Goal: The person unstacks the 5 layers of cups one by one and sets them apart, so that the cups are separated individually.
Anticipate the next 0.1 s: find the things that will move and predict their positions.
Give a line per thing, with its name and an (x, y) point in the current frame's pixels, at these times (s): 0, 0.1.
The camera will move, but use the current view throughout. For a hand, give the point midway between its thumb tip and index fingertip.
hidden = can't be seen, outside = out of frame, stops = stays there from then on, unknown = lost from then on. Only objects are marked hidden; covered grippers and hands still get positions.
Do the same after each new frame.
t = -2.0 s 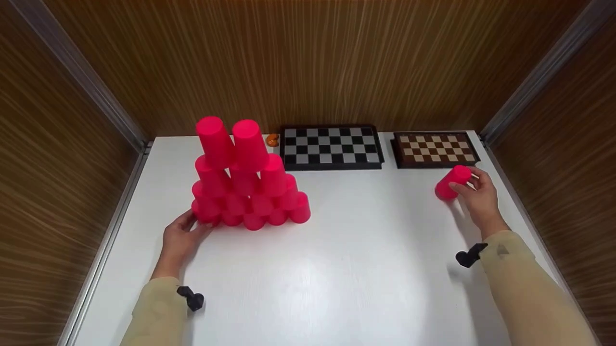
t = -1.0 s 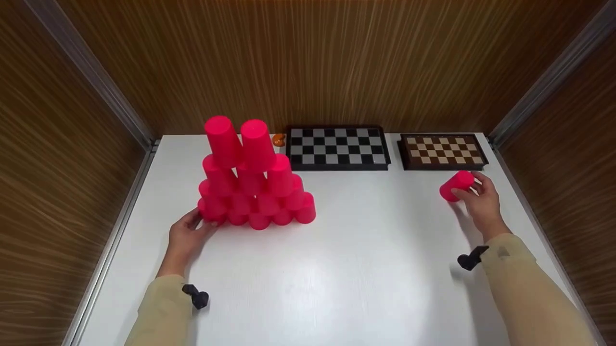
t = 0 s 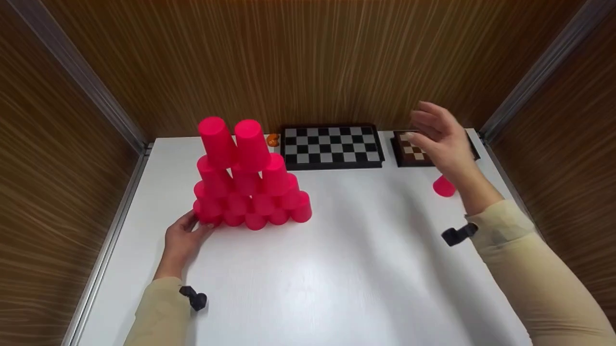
right hand: (417, 118) (399, 113)

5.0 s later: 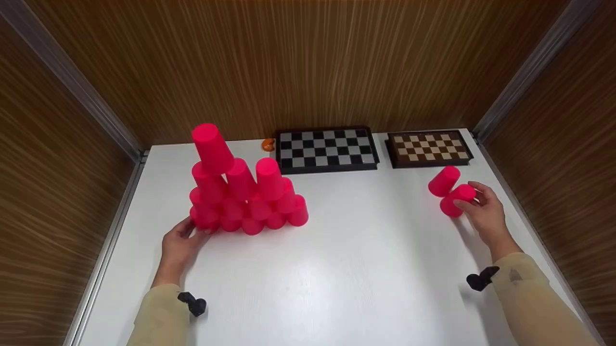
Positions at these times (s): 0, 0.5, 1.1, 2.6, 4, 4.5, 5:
pink plastic cup: (213, 149) (213, 149) (213, 149) (213, 149) (308, 124) (370, 154) (408, 180)
right hand: (466, 188) (466, 187) (479, 171) (223, 131) (312, 111) (377, 140) (417, 165)

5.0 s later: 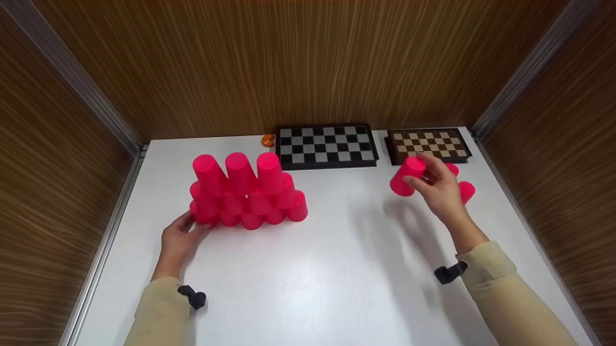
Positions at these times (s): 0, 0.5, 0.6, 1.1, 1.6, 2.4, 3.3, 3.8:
pink plastic cup: (407, 177) (442, 202) (448, 206) (464, 217) (468, 218) (470, 217) (477, 212) (477, 212)
right hand: (416, 162) (452, 188) (459, 192) (474, 203) (477, 205) (480, 205) (485, 167) (402, 137)

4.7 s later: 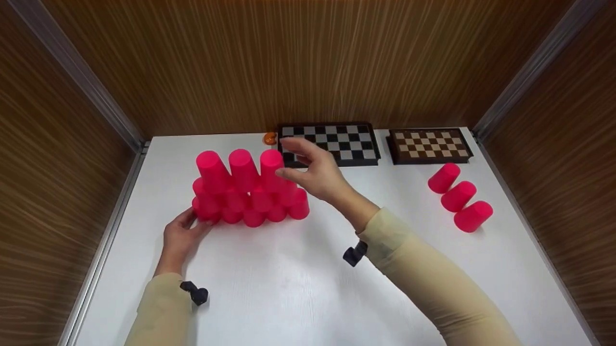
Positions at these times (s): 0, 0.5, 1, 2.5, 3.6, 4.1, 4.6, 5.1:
pink plastic cup: (272, 170) (271, 169) (272, 169) (403, 160) (415, 177) stops
right hand: (285, 155) (273, 158) (272, 159) (411, 147) (424, 163) (427, 163) (428, 163) (429, 158)

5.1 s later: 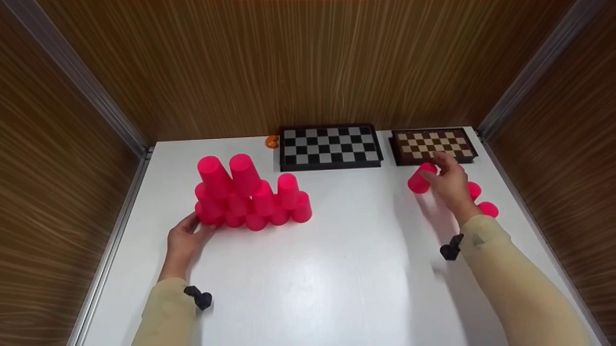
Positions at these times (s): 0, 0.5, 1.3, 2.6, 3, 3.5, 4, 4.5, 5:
pink plastic cup: (244, 175) (244, 175) (244, 175) (294, 157) (349, 156) (396, 171) (422, 185) (428, 194) (431, 197)
right hand: (433, 159) (389, 135) (262, 157) (298, 146) (356, 144) (404, 158) (431, 171) (438, 179) (440, 183)

